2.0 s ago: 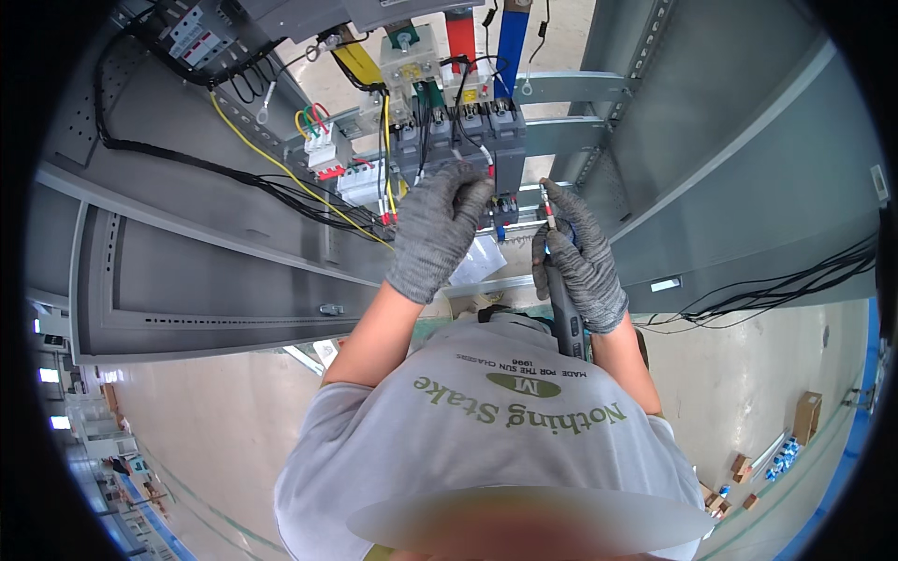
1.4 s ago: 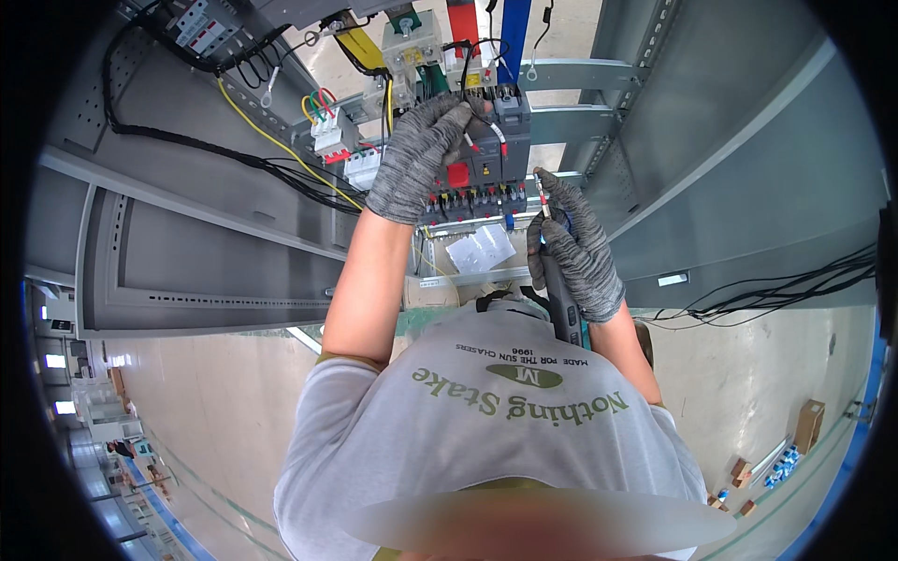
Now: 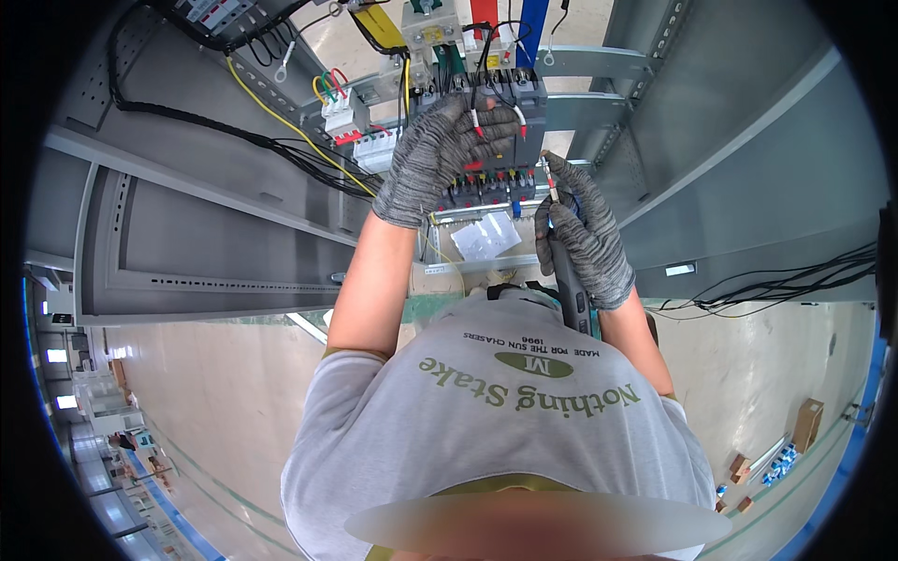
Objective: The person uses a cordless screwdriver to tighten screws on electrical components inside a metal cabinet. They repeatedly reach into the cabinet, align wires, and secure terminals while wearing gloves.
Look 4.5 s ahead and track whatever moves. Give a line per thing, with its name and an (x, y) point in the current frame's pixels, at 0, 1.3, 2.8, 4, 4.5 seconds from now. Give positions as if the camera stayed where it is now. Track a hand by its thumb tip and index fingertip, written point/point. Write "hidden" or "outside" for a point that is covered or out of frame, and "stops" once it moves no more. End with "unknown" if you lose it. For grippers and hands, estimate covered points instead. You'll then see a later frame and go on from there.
gray cordless screwdriver: (568, 278) (516, 263) (506, 250) (540, 245) (533, 228)
left hand: (458, 98)/(492, 102) (492, 126)/(493, 118) (523, 125)/(530, 119) (493, 106)/(493, 97) (490, 114)/(495, 100)
right hand: (552, 210)/(547, 161) (508, 192)/(513, 143) (521, 185)/(536, 144) (525, 164)/(517, 133) (519, 154)/(509, 126)

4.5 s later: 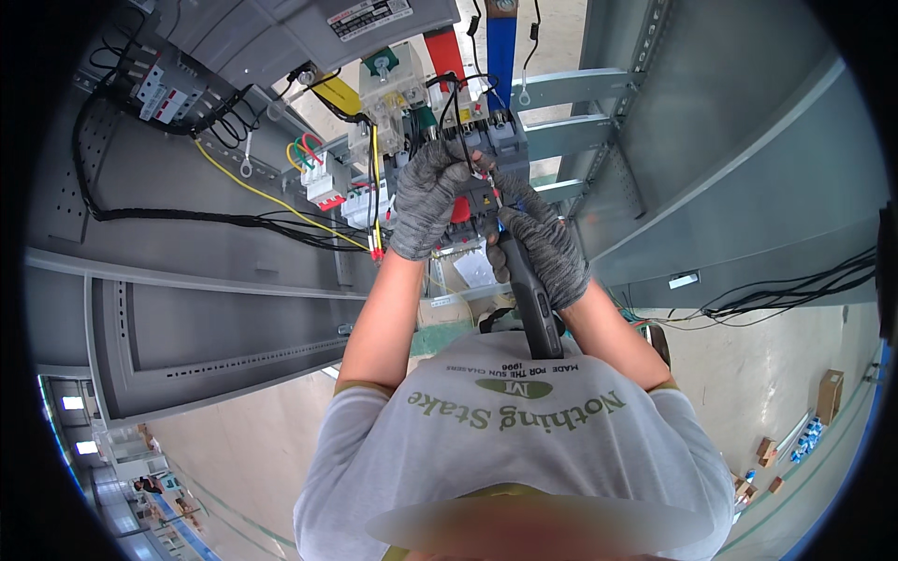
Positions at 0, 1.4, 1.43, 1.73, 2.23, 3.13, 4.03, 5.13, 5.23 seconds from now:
gray cordless screwdriver: (525, 288) (527, 293) (528, 294) (522, 288) (494, 263) (466, 266) (464, 250) stops
black wires with red terminals: (457, 133) (454, 134) (454, 134) (444, 133) (434, 102) (422, 106) (428, 107) stops
left hand: (469, 171)/(472, 156) (460, 168)/(469, 163) (460, 168)/(468, 163) (458, 157)/(435, 136) (429, 106)/(432, 92) (442, 138)/(435, 129) stops
right hand: (503, 214)/(490, 181) (498, 221)/(486, 183) (498, 221)/(485, 183) (489, 218)/(477, 184) (463, 183)/(453, 146) (455, 179)/(460, 139) (451, 162)/(447, 152) (449, 171)/(446, 157) (447, 171)/(446, 156)

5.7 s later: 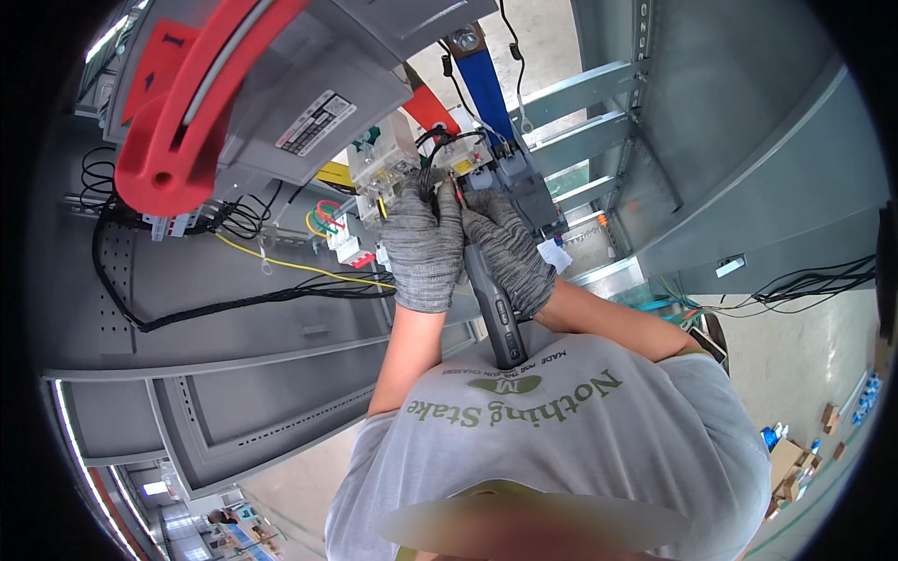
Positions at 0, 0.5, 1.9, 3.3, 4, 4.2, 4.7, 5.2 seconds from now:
black wires with red terminals: (428, 165) (427, 164) (436, 236) (434, 231) (433, 231) (435, 226) stops
left hand: (444, 187)/(433, 174) (447, 181)/(434, 170) (422, 200)/(451, 177) (427, 171)/(450, 144) (430, 170)/(451, 144) (426, 165)/(451, 138) (406, 166)/(458, 138) (410, 164)/(458, 138)
right hand: (461, 218)/(460, 201) (503, 293)/(484, 301) (519, 288)/(484, 320) (500, 296)/(474, 316) (493, 294)/(471, 320) (493, 294)/(473, 321) (492, 291)/(472, 312) (481, 295)/(472, 277)

